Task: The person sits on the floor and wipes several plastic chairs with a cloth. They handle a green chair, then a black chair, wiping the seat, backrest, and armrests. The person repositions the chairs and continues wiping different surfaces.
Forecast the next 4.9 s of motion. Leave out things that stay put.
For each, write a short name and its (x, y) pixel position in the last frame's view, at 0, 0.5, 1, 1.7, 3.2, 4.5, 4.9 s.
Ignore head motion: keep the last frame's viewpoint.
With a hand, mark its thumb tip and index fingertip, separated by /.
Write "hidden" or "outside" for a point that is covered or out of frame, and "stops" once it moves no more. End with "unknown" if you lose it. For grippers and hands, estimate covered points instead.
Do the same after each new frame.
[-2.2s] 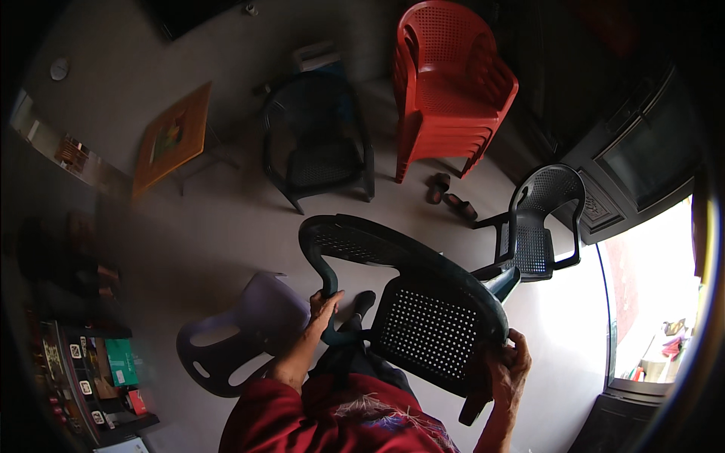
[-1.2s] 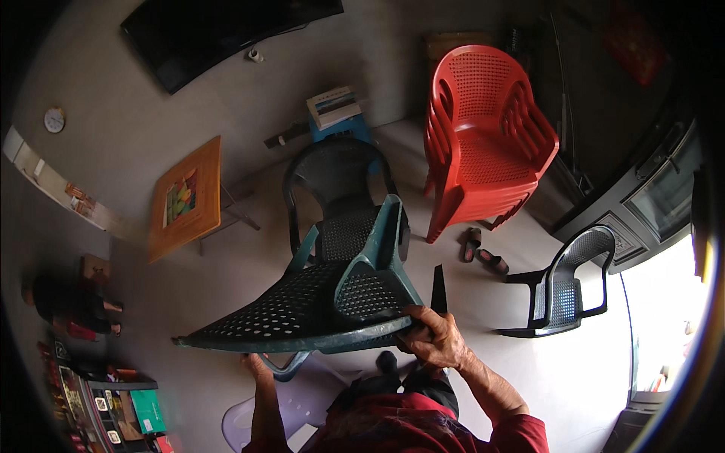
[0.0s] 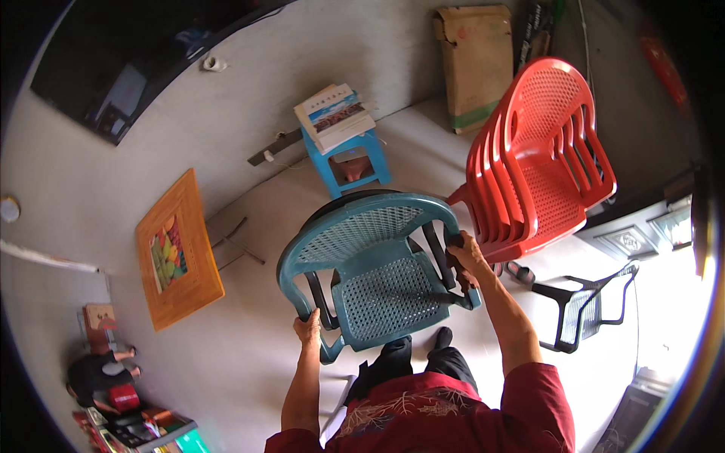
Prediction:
green plastic armchair: (374, 272) (374, 266) (363, 262) (406, 268) stops
black plastic armchair: (585, 308) (585, 308) (585, 308) (585, 308) (581, 297) (560, 393) (547, 391)
dark brown cloth: (460, 267) (459, 288) (491, 377) (534, 390) (608, 314) (595, 351) (588, 349)
left hand: (316, 309)/(311, 316) (308, 300)/(300, 302) (312, 293)/(303, 287) (504, 321)/(498, 314) (556, 328)/(540, 327) outside outside
right hand: (448, 247)/(453, 239) (460, 273)/(465, 271) (499, 368)/(498, 370) (540, 387)/(543, 381) (608, 308)/(610, 306) (592, 356)/(594, 345) (584, 345)/(584, 341)

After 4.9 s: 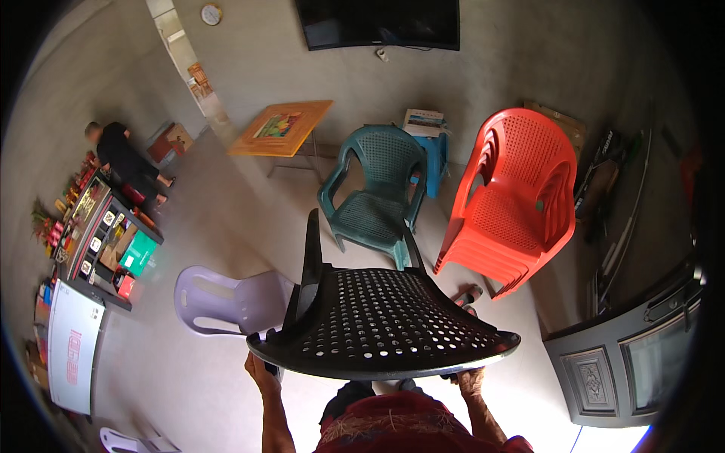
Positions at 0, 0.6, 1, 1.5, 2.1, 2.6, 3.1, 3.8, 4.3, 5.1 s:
black plastic armchair: (374, 319) (349, 237) (346, 203) (363, 175) (377, 184) (373, 179) stops
dark brown cloth: (455, 377) (422, 317) (412, 281) (421, 238) (429, 224) (416, 138) (341, 144) (405, 147) (338, 153) (327, 202)
left hand: (254, 349)/(265, 342) (252, 237)/(264, 242) (268, 196)/(275, 207) (306, 173)/(302, 179) (331, 185)/(328, 184) (335, 189)/(331, 184) (334, 192)/(330, 184) (322, 214)/(310, 213) (317, 203)/(315, 213) (270, 290)/(271, 295)
right hand: (453, 362)/(457, 361) (417, 310)/(429, 306) (406, 273)/(420, 268) (414, 233)/(424, 232) (424, 219)/(437, 218) (413, 141)/(420, 128) (346, 148)/(339, 143) (401, 149)/(398, 143) (341, 158)/(336, 145) (331, 196)/(330, 189)

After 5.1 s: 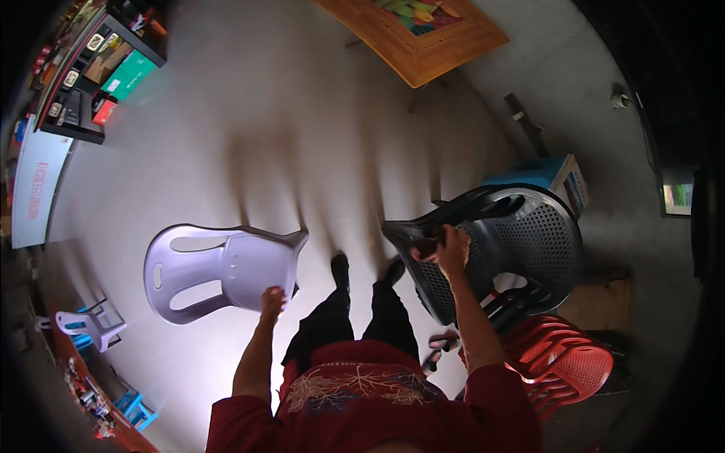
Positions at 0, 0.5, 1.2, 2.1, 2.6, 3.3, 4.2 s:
lavender plastic chair: (229, 270) (229, 270) (229, 270) (203, 285) (196, 308) (236, 325) (260, 233)
dark brown cloth: (428, 247) (497, 335) hidden (445, 330) (413, 322) (192, 304) (256, 229)
left hand: (285, 290)/(283, 287) (355, 260)/(350, 252) (426, 241)/(416, 227) (186, 307)/(168, 307) (186, 293)/(181, 291) (216, 318)/(211, 300) (221, 287)/(215, 256)
right hand: (439, 243)/(445, 230) (504, 327)/(508, 332) (474, 320)/(475, 315) (446, 317)/(457, 309) (420, 308)/(417, 310) (191, 307)/(194, 292) (241, 254)/(246, 238)

